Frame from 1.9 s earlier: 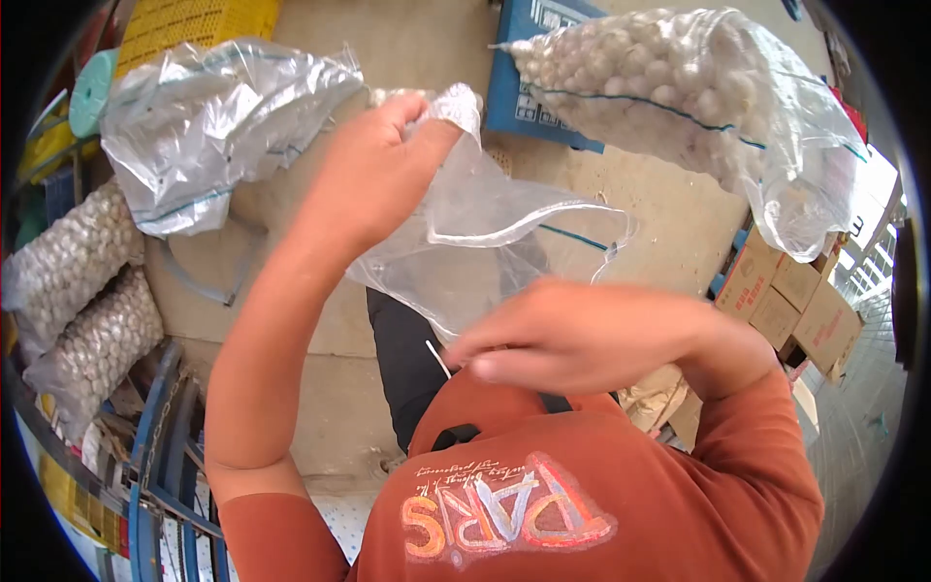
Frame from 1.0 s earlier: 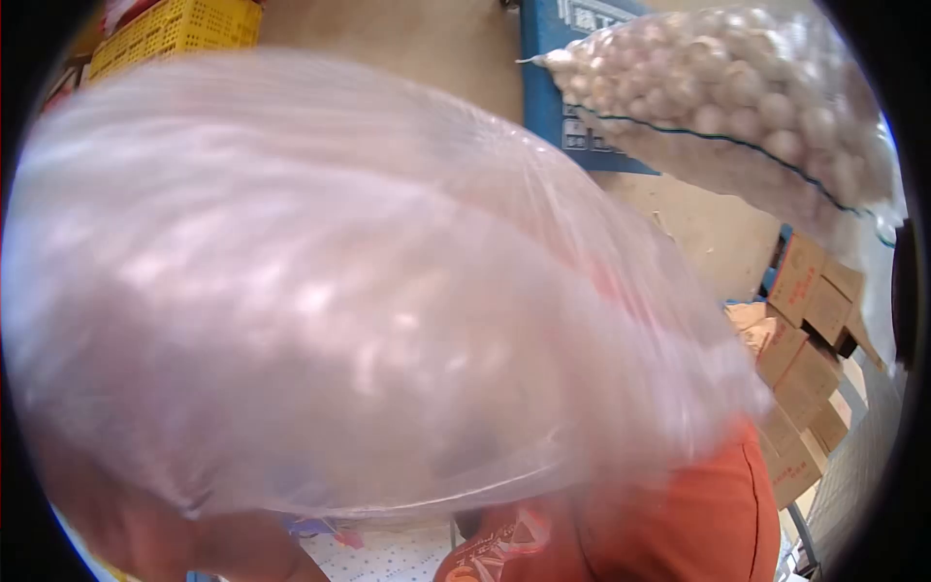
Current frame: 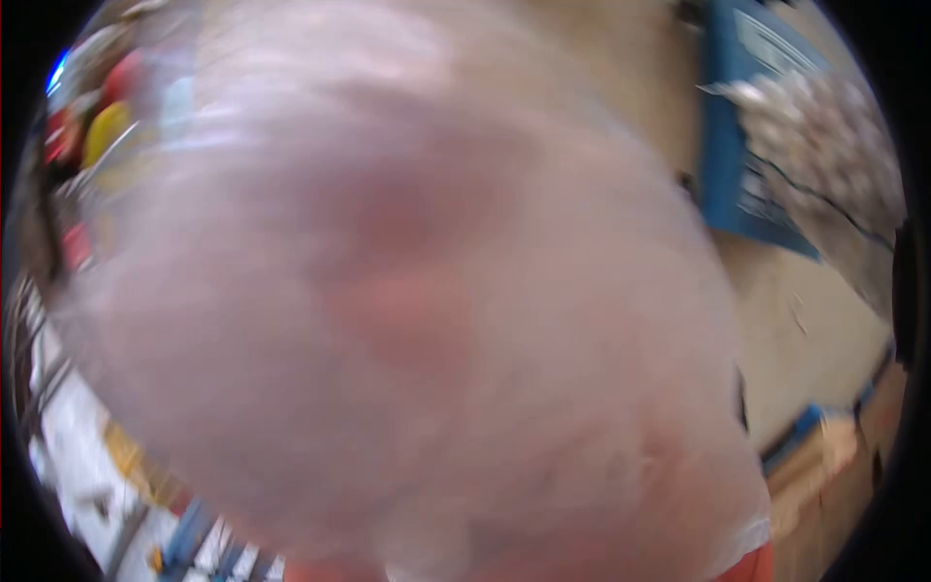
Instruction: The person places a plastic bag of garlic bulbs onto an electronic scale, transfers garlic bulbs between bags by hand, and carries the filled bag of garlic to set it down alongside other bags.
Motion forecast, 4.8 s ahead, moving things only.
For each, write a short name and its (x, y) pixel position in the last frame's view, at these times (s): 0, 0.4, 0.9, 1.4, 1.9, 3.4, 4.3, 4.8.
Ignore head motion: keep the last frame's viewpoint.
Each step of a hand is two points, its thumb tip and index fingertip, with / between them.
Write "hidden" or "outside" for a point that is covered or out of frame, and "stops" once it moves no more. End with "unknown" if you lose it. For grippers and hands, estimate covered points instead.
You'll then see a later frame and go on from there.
clear plastic bag with a little garlic: (422, 306) (522, 474) hidden hidden hidden hidden hidden hidden
left hand: (337, 228)/(444, 203) (255, 398)/(414, 410) unknown
right hand: (531, 279)/(529, 274) (439, 274)/(436, 268) unknown

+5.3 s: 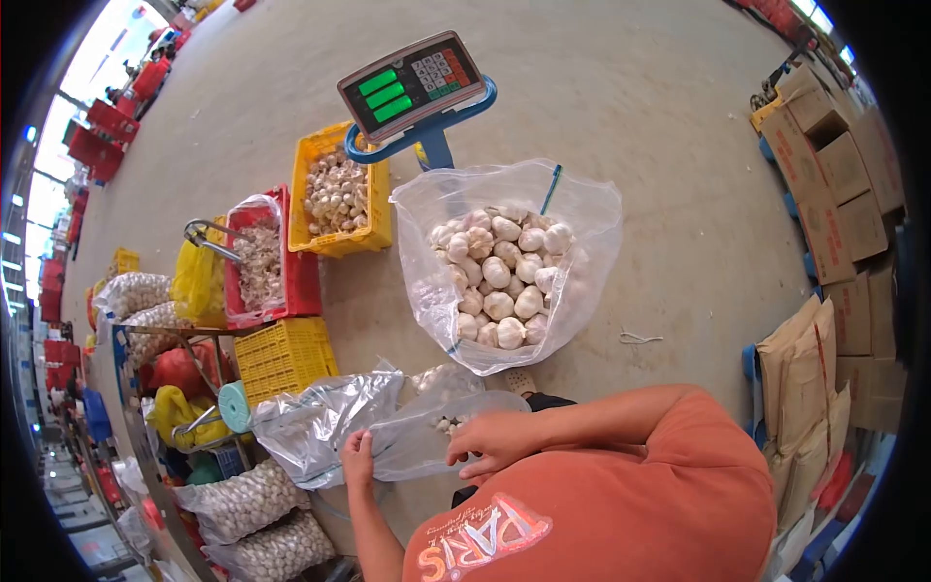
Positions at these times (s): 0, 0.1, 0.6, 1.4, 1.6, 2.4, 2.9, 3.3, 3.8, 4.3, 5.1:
large clear plastic bag full of garlic: (502, 265) (502, 265) (502, 265) (502, 265) (502, 265) (511, 251) (488, 280) (514, 248) (528, 237) stops
clear plastic bag with a little garlic: (433, 425) (433, 425) (429, 433) (371, 461) (349, 450) (481, 381) stops
white garlic bulb with stem: hidden hidden hidden hidden hidden hidden hidden hidden (536, 277) (535, 296) (564, 285)
left hand: (367, 435)/(370, 434) (366, 435)/(369, 434) (368, 438)/(370, 437) (262, 490)/(268, 485) (231, 491)/(237, 483) (457, 284)/(401, 241) (393, 270)/(393, 264) (487, 256)/(482, 249) (566, 254)/(557, 248) (542, 275)/(580, 276) (593, 266)/(575, 255)
right hand: (468, 474)/(457, 463) (466, 478)/(456, 466) (443, 478)/(435, 470) (455, 464)/(438, 439) (478, 430)/(466, 407) (587, 252)/(590, 185) (557, 221)/(554, 210) (477, 246)/(472, 239) (587, 273)/(573, 235) (659, 189)/(642, 192) (613, 252)/(591, 269)

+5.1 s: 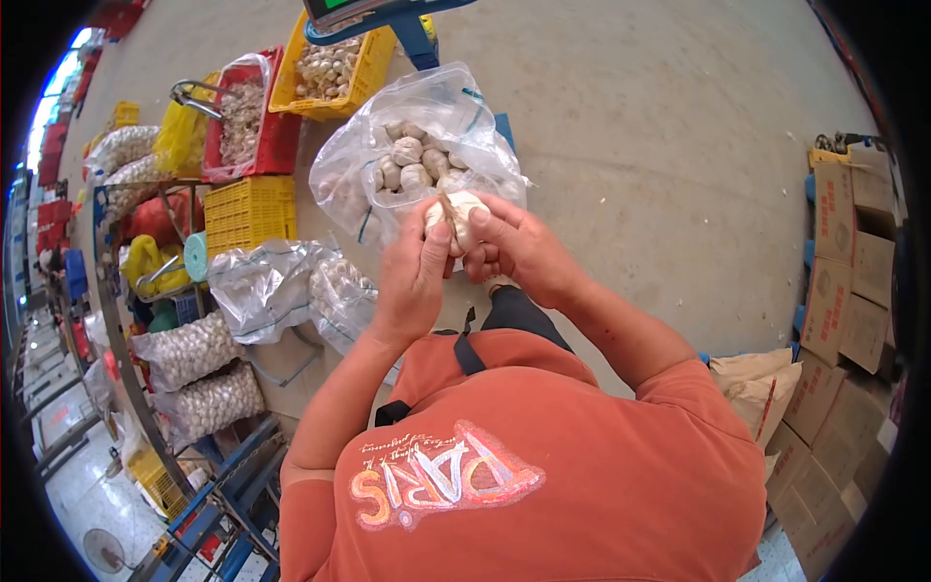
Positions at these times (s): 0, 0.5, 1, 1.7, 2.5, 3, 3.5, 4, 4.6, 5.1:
large clear plastic bag full of garlic: (419, 160) (419, 160) (419, 160) (405, 166) (400, 181) (412, 186) (427, 190) (369, 433) (375, 514) (340, 539)
white garlic bulb with stem: (457, 221) (456, 193) (446, 154) (446, 152) (430, 174) (430, 174) hidden hidden hidden hidden
left hand: (442, 222)/(443, 199) (413, 196)/(410, 183) (327, 169)/(329, 170) (290, 149)/(287, 143) (304, 286)/(293, 284) (348, 223)/(298, 177) (340, 184)/(346, 177) (330, 459)/(341, 458) (350, 546)/(357, 546) (348, 576)/(354, 576)
right hand: (477, 214)/(453, 222) (463, 189)/(444, 172) (449, 177)/(442, 134) (443, 165)/(446, 129) (568, 143)/(554, 132) (510, 186)/(542, 93) (509, 114)/(495, 117) (427, 486)/(436, 480) (402, 538)/(403, 533) (332, 553)/(335, 549)

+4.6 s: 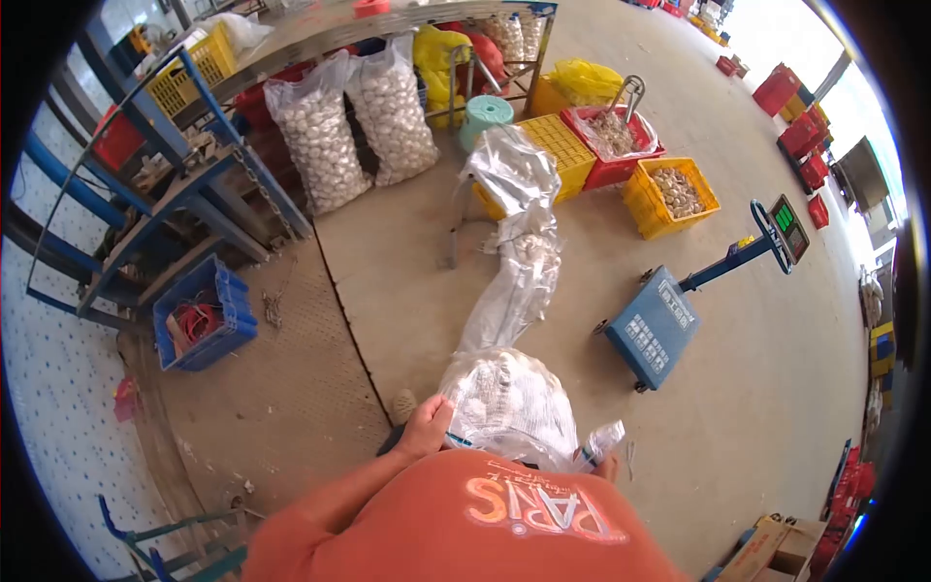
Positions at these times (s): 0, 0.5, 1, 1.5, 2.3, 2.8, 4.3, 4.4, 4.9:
large clear plastic bag full of garlic: (509, 407) (344, 381) (291, 265) (273, 202) (311, 187) (305, 193) (317, 193) stops
clear plastic bag with a little garlic: (516, 291) (516, 291) (516, 291) (516, 291) (516, 291) (516, 291) (516, 291) (524, 285) (520, 240)
left hand: (450, 404)/(452, 415) (269, 431)/(280, 442) (211, 259)/(218, 266) (205, 204)/(213, 207) (250, 149)/(251, 160) (242, 158)/(247, 165) (344, 172)/(341, 175) (343, 172)/(341, 174) (477, 230)/(491, 208)
right hand: (595, 447)/(588, 445) (407, 380)/(408, 381) (329, 225)/(324, 237) (276, 147)/(274, 157) (321, 109)/(321, 120) (323, 107)/(318, 118) (504, 268)/(513, 281) (508, 276)/(511, 283) (527, 221)/(528, 225)

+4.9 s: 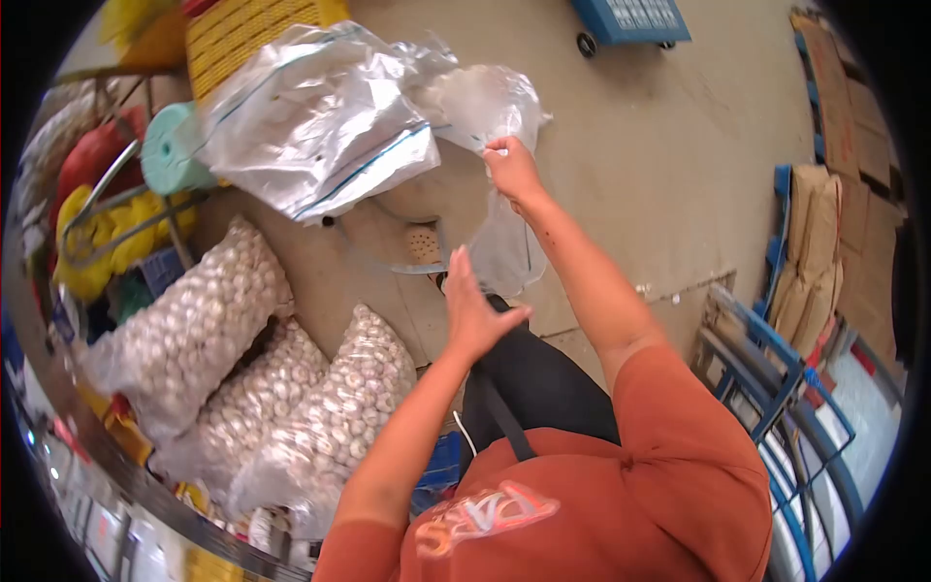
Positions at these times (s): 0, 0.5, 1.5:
clear plastic bag with a little garlic: (498, 167) (534, 221) (712, 45)
left hand: (524, 306)/(462, 251) (549, 269)/(565, 269) unknown
right hand: (486, 155)/(488, 153) (615, 220)/(634, 208) unknown

